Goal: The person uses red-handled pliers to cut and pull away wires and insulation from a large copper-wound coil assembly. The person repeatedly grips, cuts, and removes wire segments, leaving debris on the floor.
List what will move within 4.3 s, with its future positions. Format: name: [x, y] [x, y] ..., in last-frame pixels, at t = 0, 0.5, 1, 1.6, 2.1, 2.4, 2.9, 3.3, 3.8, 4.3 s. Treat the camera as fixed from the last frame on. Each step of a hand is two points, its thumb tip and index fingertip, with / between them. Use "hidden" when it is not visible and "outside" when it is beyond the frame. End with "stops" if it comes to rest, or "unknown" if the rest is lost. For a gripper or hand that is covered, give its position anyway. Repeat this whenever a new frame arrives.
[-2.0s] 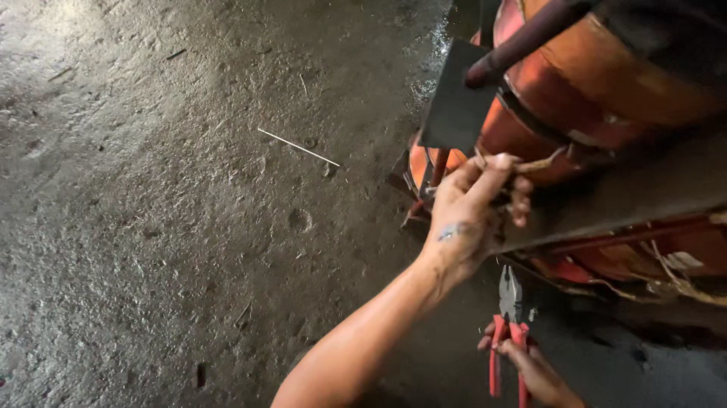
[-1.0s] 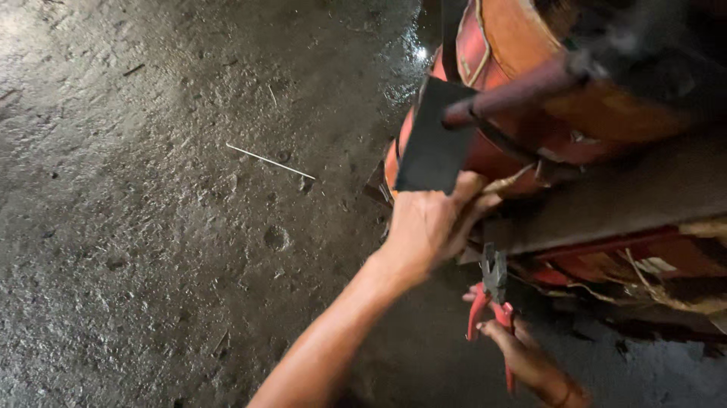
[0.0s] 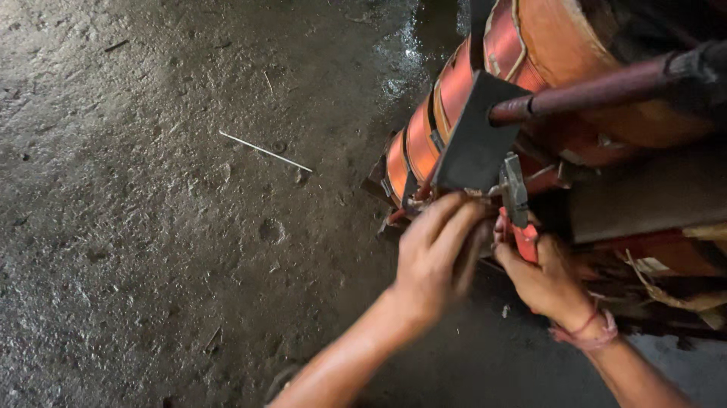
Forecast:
red-handled pliers: [518, 221] [514, 228] [492, 263] [472, 333] [472, 337] [458, 320] [461, 266] [463, 263] [464, 253] [465, 252]
left hand: [496, 221]/[487, 198] [557, 274]/[500, 205] [515, 256]/[496, 210] [451, 191]/[454, 193] [471, 200]/[476, 204] [468, 201]/[469, 205] [459, 202]/[466, 207] [462, 202]/[467, 205] [465, 207]/[463, 192] [462, 219]/[480, 193]
right hand: [500, 243]/[496, 225] [473, 279]/[483, 234] [459, 329]/[443, 321] [445, 360]/[448, 348] [451, 355]/[451, 349] [449, 339]/[440, 319] [449, 281]/[449, 255] [442, 275]/[440, 250] [444, 256]/[440, 248] [443, 255]/[440, 241]

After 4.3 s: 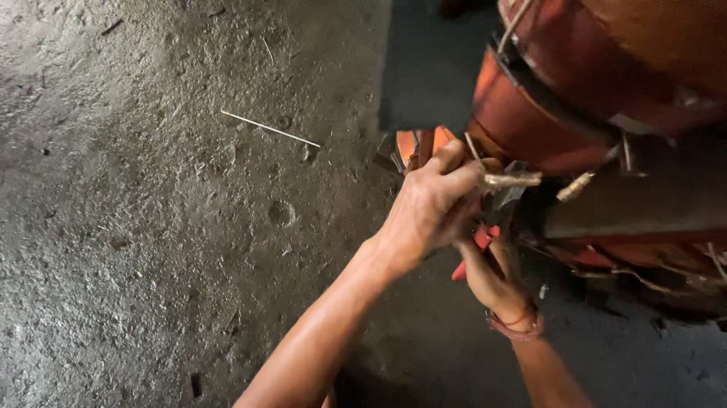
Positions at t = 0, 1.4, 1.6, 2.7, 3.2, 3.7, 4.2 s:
red-handled pliers: [486, 230] [490, 223] [483, 237] [479, 267] [490, 225] [484, 219] [485, 220]
left hand: [475, 197]/[496, 165] [518, 245]/[482, 180] [482, 188]/[480, 173] [468, 184]/[470, 166] [466, 190]/[486, 162] [482, 179]/[478, 159] [482, 180]/[485, 158]
right hand: [459, 234]/[458, 218] [444, 265]/[446, 242] [463, 281]/[473, 248] [471, 304]/[463, 267] [476, 257]/[471, 222] [472, 254]/[469, 216] [478, 252]/[486, 233]

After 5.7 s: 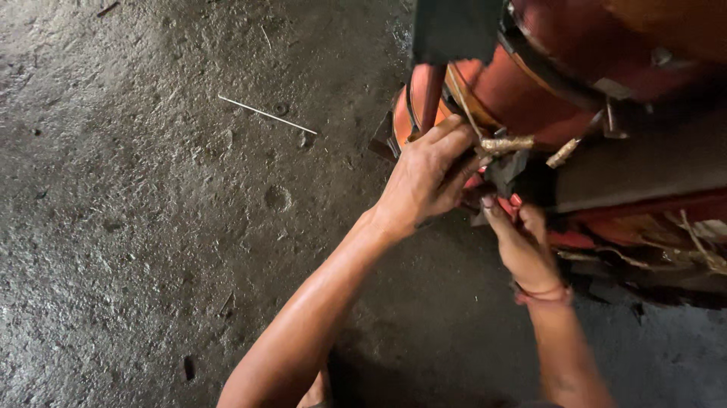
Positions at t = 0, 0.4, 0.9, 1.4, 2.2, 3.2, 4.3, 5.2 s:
red-handled pliers: [499, 195] [495, 183] [493, 185] [489, 194] [464, 284] [470, 339] [484, 226] [471, 223]
left hand: [483, 161]/[475, 145] [472, 160]/[474, 144] [515, 200]/[464, 160] [522, 225]/[480, 176] [477, 183]/[473, 169] [459, 191]/[452, 180] [485, 221]/[462, 189] [492, 238]/[469, 217]
right hand: [485, 197]/[472, 192] [477, 176]/[483, 195] [488, 190]/[485, 189] [462, 224]/[476, 186] [440, 330]/[430, 316] [458, 350]/[459, 337] [467, 234]/[465, 238] [432, 268]/[425, 269]

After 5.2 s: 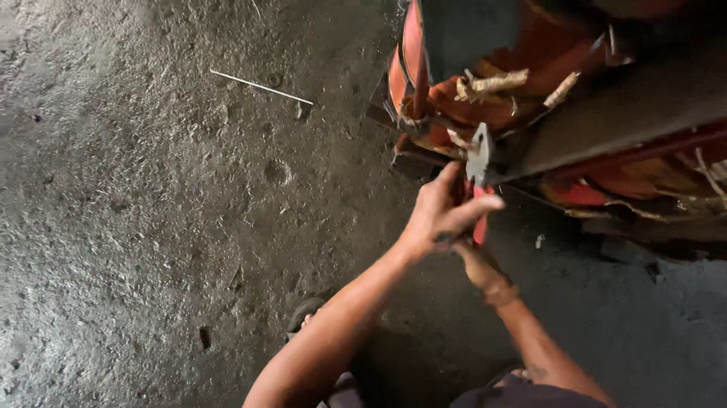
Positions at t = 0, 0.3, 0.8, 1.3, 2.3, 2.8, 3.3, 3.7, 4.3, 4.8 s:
red-handled pliers: [476, 187] [433, 280] [435, 307] [434, 307] [506, 228] [513, 203] [496, 238] [461, 331] [491, 299] [522, 287]
left hand: [496, 199]/[472, 180] [434, 151]/[451, 144] [480, 164]/[463, 161] [476, 168]/[468, 151] [474, 173]/[473, 170] [481, 173]/[480, 171] [479, 174]/[472, 176] [469, 164]/[462, 159] outside outside
right hand: [437, 236]/[431, 238] [431, 324]/[420, 301] [433, 350]/[433, 337] [429, 348]/[428, 338] [499, 248]/[492, 245] [501, 217]/[504, 216] [479, 261]/[470, 248] [455, 341]/[451, 351] [470, 305]/[476, 307] [505, 298]/[500, 284]

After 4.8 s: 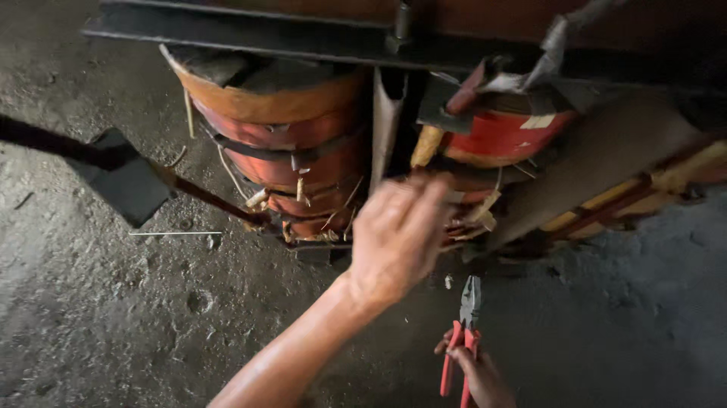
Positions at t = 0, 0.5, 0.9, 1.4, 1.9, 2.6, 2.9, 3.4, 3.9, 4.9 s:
red-handled pliers: [465, 332] [436, 350] [440, 338] [467, 329] [496, 296] [494, 225] [501, 209] [507, 203] [484, 361] [493, 260]
left hand: [442, 207]/[443, 173] [421, 169]/[404, 138] [415, 175]/[397, 148] [443, 172]/[405, 168] [429, 172]/[408, 173] [433, 183]/[409, 185] [441, 184]/[419, 184] [450, 186]/[430, 186] [429, 204]/[417, 186] [447, 220]/[446, 217]
right hand: [453, 348]/[447, 336] [429, 366]/[423, 349] [429, 364]/[424, 350] [447, 351]/[447, 350] [489, 338]/[481, 299] [523, 262]/[506, 236] [533, 239]/[539, 237] [501, 244]/[519, 266] [490, 400]/[476, 363] [490, 300]/[484, 260]

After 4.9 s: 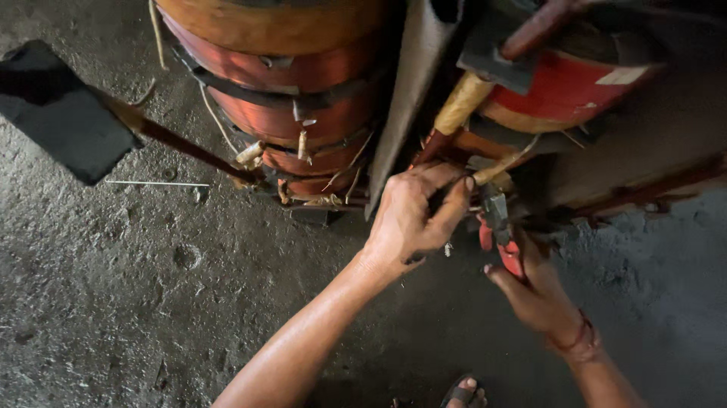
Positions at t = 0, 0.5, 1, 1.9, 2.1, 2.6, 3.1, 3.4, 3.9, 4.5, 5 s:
red-handled pliers: [500, 231] [505, 214] [509, 221] [449, 294] [444, 312] [463, 374] [479, 342] [478, 317] [479, 295] [465, 331] [441, 385]
left hand: [463, 187]/[462, 183] [466, 191]/[463, 191] [513, 213]/[494, 215] [464, 220]/[456, 185] [477, 265]/[471, 232] [447, 264]/[450, 230] [470, 214]/[457, 188] [459, 211]/[450, 200] [469, 216]/[451, 197] [468, 274]/[485, 258] [447, 241]/[453, 204]
right hand: [492, 272]/[491, 231] [495, 247]/[494, 237] [485, 269]/[487, 231] [457, 344]/[454, 290] [442, 357]/[440, 309] [448, 387]/[441, 373] [453, 375]/[454, 348] [473, 341]/[465, 322] [477, 325]/[468, 301] [456, 346]/[454, 350] [471, 271]/[479, 256]

